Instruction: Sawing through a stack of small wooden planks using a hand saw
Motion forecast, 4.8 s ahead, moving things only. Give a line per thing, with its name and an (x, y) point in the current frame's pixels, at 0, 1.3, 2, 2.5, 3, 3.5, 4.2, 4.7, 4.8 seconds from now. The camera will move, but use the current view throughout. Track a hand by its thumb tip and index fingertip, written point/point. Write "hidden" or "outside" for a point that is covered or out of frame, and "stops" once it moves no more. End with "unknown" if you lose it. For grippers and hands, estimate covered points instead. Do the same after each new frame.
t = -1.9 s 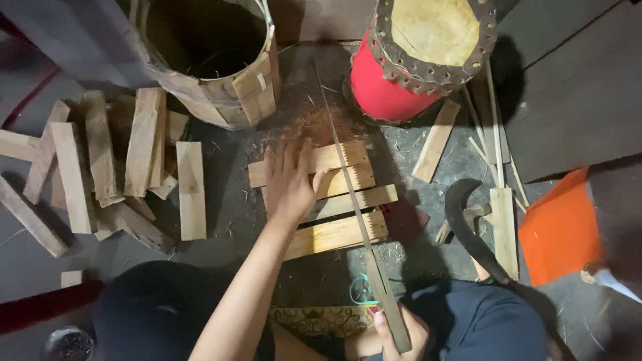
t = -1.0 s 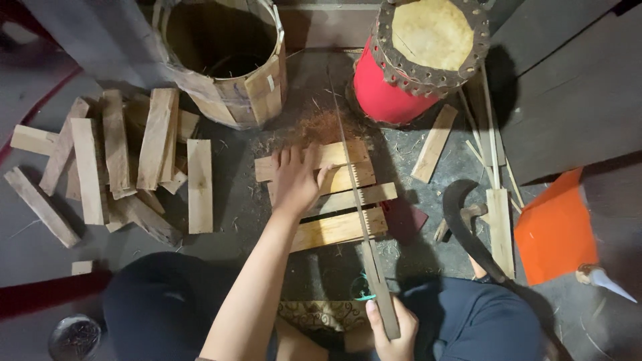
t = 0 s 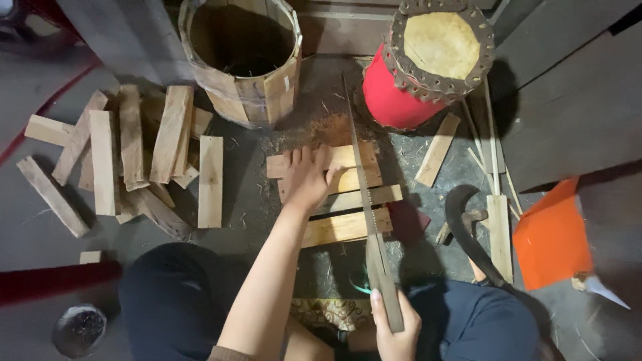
hand saw with wooden handle: (368, 213) (361, 203) (361, 196) (362, 198) (388, 190) (367, 203) stops
right hand: (376, 293)/(376, 295) (363, 280)/(364, 291) (363, 272)/(361, 290) (366, 275)/(365, 293) (393, 291)/(386, 297) (381, 282)/(381, 304) (378, 281)/(377, 302) (377, 282)/(373, 296) (377, 282)/(374, 297)

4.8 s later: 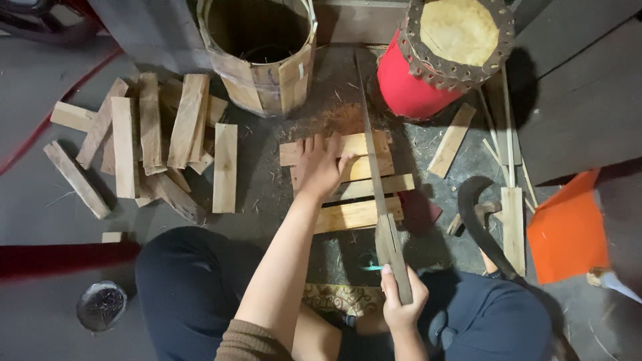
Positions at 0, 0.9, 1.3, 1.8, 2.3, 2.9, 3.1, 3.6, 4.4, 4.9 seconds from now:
hand saw with wooden handle: (378, 191) (377, 187) (377, 188) (379, 195) (381, 199) (377, 184) (376, 180) (393, 186) (398, 201) (395, 200)
right hand: (388, 268)/(384, 283) (385, 265)/(383, 278) (384, 265)/(382, 279) (385, 272)/(381, 287) (388, 275)/(385, 289) (382, 260)/(380, 279) (381, 257)/(378, 275) (401, 267)/(399, 284) (405, 285)/(405, 297) (396, 284)/(400, 296)

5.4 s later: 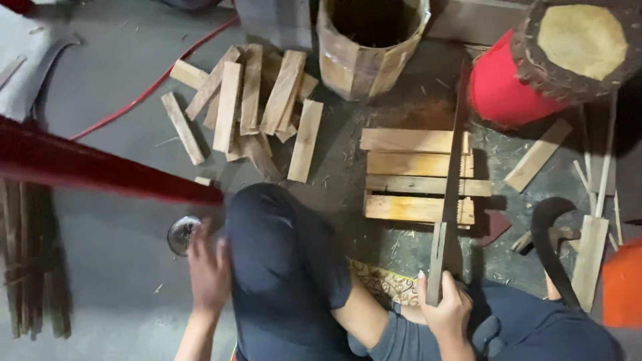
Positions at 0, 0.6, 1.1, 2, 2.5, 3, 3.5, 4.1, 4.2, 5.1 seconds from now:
hand saw with wooden handle: (450, 196) (443, 202) (445, 201) (455, 199) (468, 204) (465, 210) (458, 212) stops
small round tin of nails: (185, 237) (200, 237) (210, 226) (216, 229) stops
left hand: (222, 241)/(207, 221) (220, 232)/(184, 220) (221, 225)/(201, 216) (393, 233)/(364, 185) (389, 228)/(370, 173) (399, 249)/(401, 213) (407, 147)/(411, 120) (419, 155)/(408, 146) (419, 155)/(417, 134) (431, 144)/(422, 120)
right hand: (422, 275)/(435, 288) (428, 275)/(436, 285) (431, 272)/(438, 288) (442, 280)/(449, 300) (450, 286)/(455, 299) (453, 297)/(460, 312) (449, 301)/(454, 316) (456, 313)/(447, 311) (452, 308)/(447, 304) (454, 298)/(443, 305)

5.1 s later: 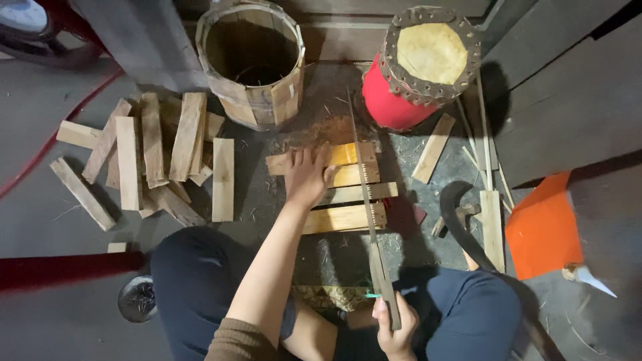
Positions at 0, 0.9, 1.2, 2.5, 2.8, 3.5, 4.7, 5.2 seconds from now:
hand saw with wooden handle: (370, 221) (366, 221) (364, 222) (365, 221) (365, 217) (362, 216) (362, 214) (360, 205)
right hand: (383, 303)/(378, 311) (377, 299)/(377, 308) (373, 299)/(376, 310) (377, 296)/(378, 304) (376, 293)/(377, 304) (369, 289)/(371, 289) (371, 290)/(370, 293) (367, 278)/(367, 282)

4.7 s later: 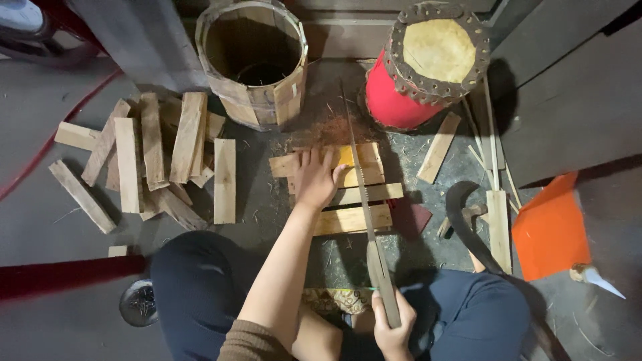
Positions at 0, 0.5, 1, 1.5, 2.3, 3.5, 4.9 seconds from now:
hand saw with wooden handle: (367, 216) (365, 207) (367, 203) (361, 212) (354, 207) (371, 211) (366, 206)
small wooden plank with yellow patch: (321, 160) (321, 160) (321, 160) (320, 165) (319, 175) (321, 162) (320, 161)
left hand: (344, 163)/(331, 149) (344, 162)/(330, 146) (344, 163)/(331, 147) (344, 163)/(330, 137) (345, 262)/(356, 233) (333, 160)/(324, 140) (340, 163)/(324, 148)
right hand: (377, 293)/(376, 296) (373, 282)/(372, 285) (377, 278)/(377, 288) (364, 284)/(368, 292) (356, 300)/(353, 279) (382, 289)/(377, 294) (381, 282)/(374, 293)

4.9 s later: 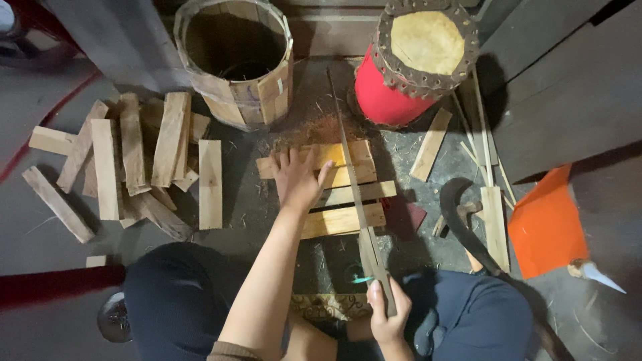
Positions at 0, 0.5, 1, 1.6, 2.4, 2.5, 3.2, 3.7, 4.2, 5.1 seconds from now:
right hand: (377, 285)/(371, 296) (373, 278)/(368, 293) (379, 279)/(373, 300) (380, 284)/(374, 302) (382, 284)/(374, 302) (380, 282)/(372, 300) (381, 279)/(375, 301) (379, 279)/(374, 302) (370, 272)/(365, 284) (369, 273)/(365, 285)

